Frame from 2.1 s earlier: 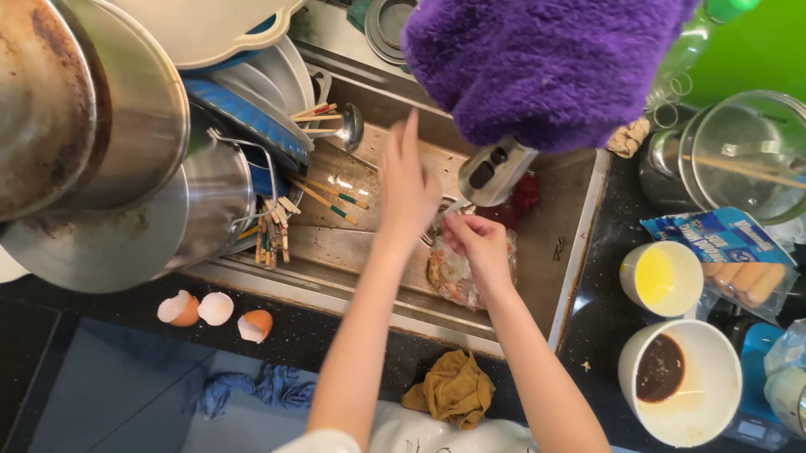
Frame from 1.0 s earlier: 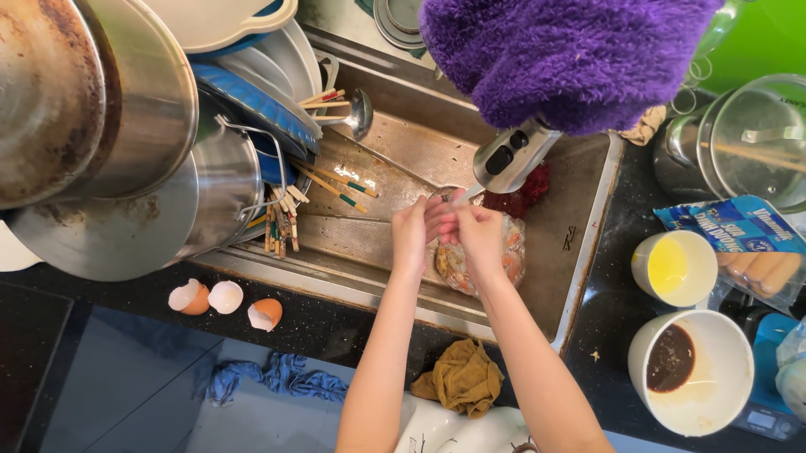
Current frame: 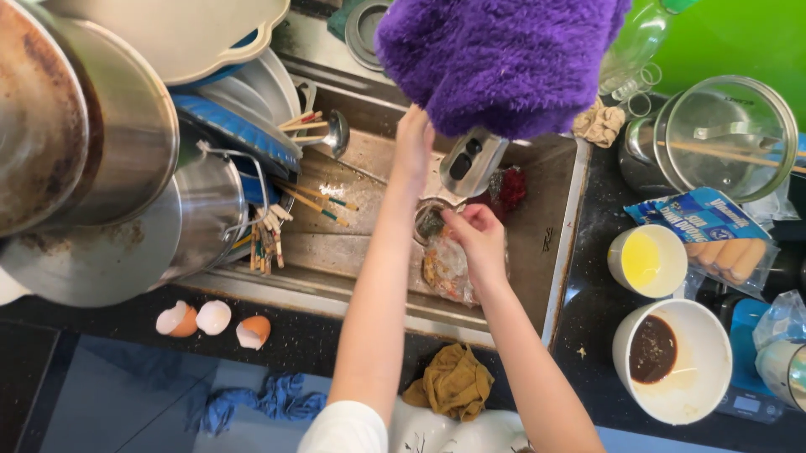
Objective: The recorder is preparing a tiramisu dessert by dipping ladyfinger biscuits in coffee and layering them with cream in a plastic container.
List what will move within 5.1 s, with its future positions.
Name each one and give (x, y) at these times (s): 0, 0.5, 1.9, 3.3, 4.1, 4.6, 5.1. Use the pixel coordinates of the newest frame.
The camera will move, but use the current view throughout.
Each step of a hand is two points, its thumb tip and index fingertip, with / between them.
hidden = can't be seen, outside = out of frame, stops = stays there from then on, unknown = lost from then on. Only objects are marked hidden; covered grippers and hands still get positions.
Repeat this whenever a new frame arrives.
purple fluffy towel: (501, 60) (501, 60) (501, 60) outside outside stops
pale yellow cloth: hidden hidden hidden (413, 225) (413, 225) (389, 184) (428, 208)
left hand: (424, 102)/(440, 97) (429, 260)/(384, 218) (393, 292)/(347, 246) unknown
right hand: (457, 212)/(459, 216) (423, 297)/(432, 240) (418, 327)/(420, 275) outside (576, 145)/(574, 147) (418, 174)/(421, 161) (446, 216)/(451, 210)

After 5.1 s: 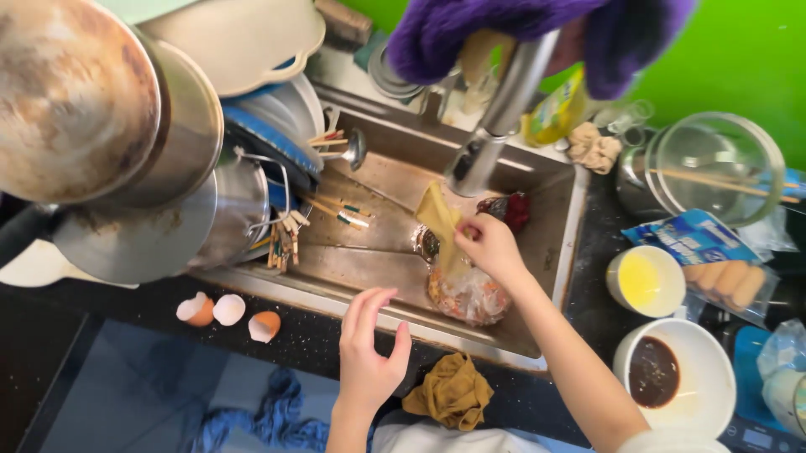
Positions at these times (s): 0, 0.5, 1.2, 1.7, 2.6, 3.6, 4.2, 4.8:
pale yellow cloth: (440, 224) (631, 436) outside outside hidden hidden hidden hidden
left hand: (401, 324)/(392, 293) (522, 280)/(525, 236) outside outside (538, 388)/(530, 352) outside outside outside
right hand: (456, 236)/(461, 232) (596, 296)/(594, 275) outside outside outside outside outside outside

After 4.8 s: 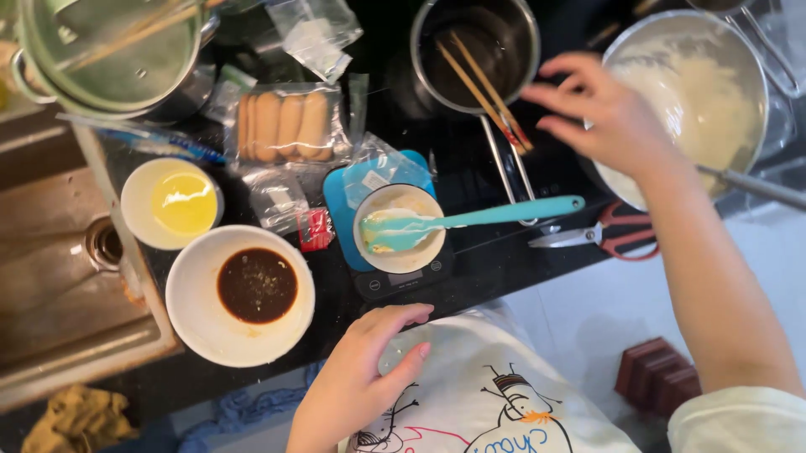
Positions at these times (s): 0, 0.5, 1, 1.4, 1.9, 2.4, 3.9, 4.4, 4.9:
clear oval plastic container: hidden (778, 218) (777, 240) (786, 345) (583, 398) (599, 410) (551, 389) (659, 327) (674, 319)
teal silicone spatula: (466, 220) (466, 220) (466, 220) (466, 220) (466, 220) (466, 220) (648, 262) outside outside
left hand: (425, 352)/(424, 312) (560, 390)/(566, 364) (730, 408)/(721, 385) (657, 337)/(644, 316) (515, 347)/(553, 325) (524, 337)/(572, 335) (476, 326)/(533, 332) (583, 274)/(608, 268) (593, 272)/(607, 252)
right hand: (546, 130)/(535, 96) (796, 352)/(791, 343) (745, 251)/(748, 256) (749, 338)/(760, 336) (606, 364)/(597, 344) (737, 303)/(732, 288) (772, 281)/(729, 280) outside outside

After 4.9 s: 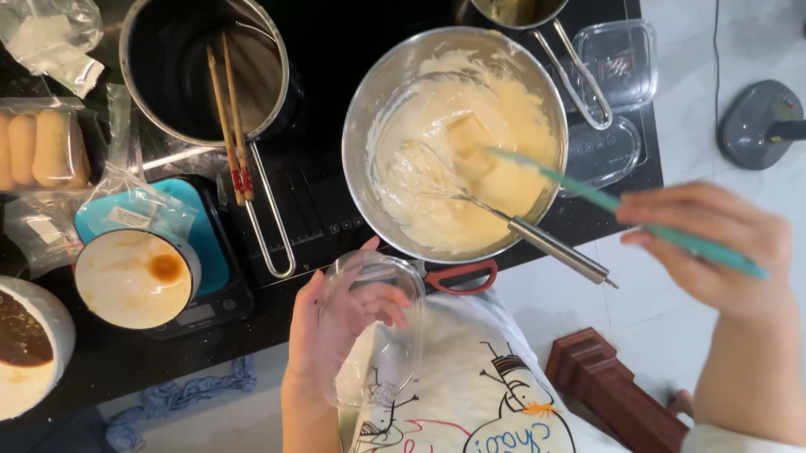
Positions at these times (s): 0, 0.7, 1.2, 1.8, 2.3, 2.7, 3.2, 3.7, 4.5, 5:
clear oval plastic container: (371, 330) (375, 315) (370, 313) (371, 319) (375, 259) (387, 200) (442, 156) (439, 186) (408, 201) (402, 213)
teal silicone spatula: (604, 201) (599, 154) (571, 145) (589, 139) (631, 140) (650, 145) (664, 176) (512, 285) (502, 297) (485, 273)
left hand: (317, 270)/(379, 240) (328, 253)/(391, 239) (317, 250)/(372, 224) (313, 252)/(373, 223) (289, 229)/(341, 191) (323, 176)/(331, 133) (379, 124)/(399, 92) (352, 160)/(414, 130) (312, 159)/(362, 121) (314, 165)/(360, 133)
right hand: (624, 234)/(622, 211) (622, 160)/(621, 157) (619, 131)/(606, 138) (670, 136)/(657, 138) (748, 147)/(744, 161) (775, 156)/(765, 173) outside (591, 399)/(578, 364) (592, 405)/(573, 389) (580, 403)/(568, 370)

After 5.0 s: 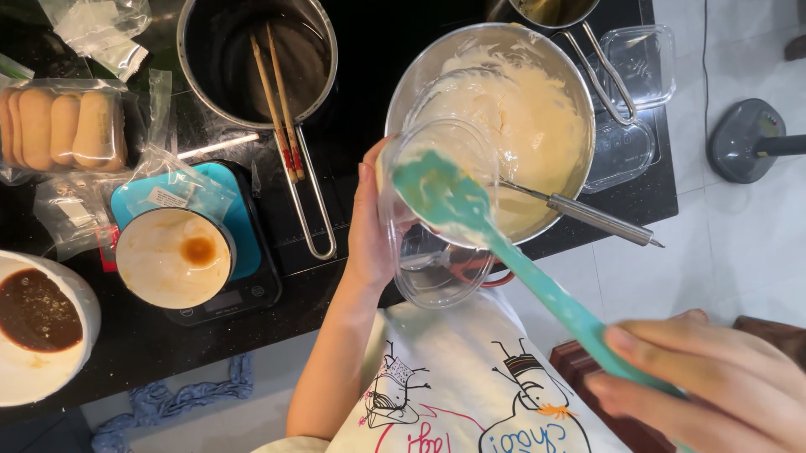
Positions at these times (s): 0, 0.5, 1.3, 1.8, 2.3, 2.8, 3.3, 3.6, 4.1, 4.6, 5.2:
clear oval plastic container: (441, 214) (423, 206) (384, 287) (375, 286) (393, 233) (446, 188) (459, 237) (477, 253) (472, 255) (471, 252) (466, 259)
teal silicone spatula: (529, 274) (617, 228) (574, 127) (567, 117) (629, 129) (629, 185) (587, 262) (585, 242) (589, 219) (596, 211) (589, 227)
left hand: (359, 164)/(401, 134) (347, 167)/(396, 143) (301, 250)/(334, 207) (292, 253)/(336, 203) (329, 214)/(347, 178) (385, 166)/(411, 141) (398, 195)/(446, 173) (420, 200)/(468, 194) (415, 206)/(464, 206) (417, 206)/(456, 201) (417, 211)/(454, 202)
right hand: (622, 403)/(614, 370) outside/(792, 312) (620, 109)/(610, 107) (642, 96)/(630, 100) (731, 118)/(722, 120) (795, 186)/(780, 187) (716, 314)/(707, 287) (722, 236)/(718, 222) (717, 212)/(717, 214) (744, 179)/(731, 183) (725, 210)/(715, 202)

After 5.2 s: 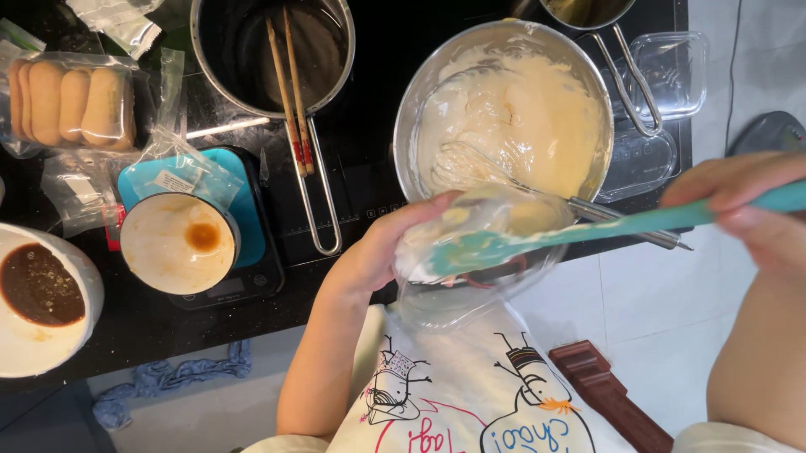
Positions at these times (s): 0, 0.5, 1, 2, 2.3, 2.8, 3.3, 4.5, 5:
clear oval plastic container: (479, 254) (471, 244) (465, 219) (445, 182) (436, 176) (410, 160) (462, 233) (464, 219) (451, 194)
teal silicone spatula: (604, 230) (611, 202) (589, 216) (523, 257) (505, 286) (499, 286) (609, 203) (593, 180) (592, 244)
left hand: (434, 202)/(470, 196) (418, 192)/(465, 196) (406, 187)/(449, 174) (380, 181)/(410, 145) (379, 182)/(406, 143) (358, 181)/(374, 137) (405, 183)/(449, 167) (408, 179)/(454, 181) (388, 172)/(422, 138)
right hand: (750, 222)/(740, 213) (746, 192)/(744, 192) unknown

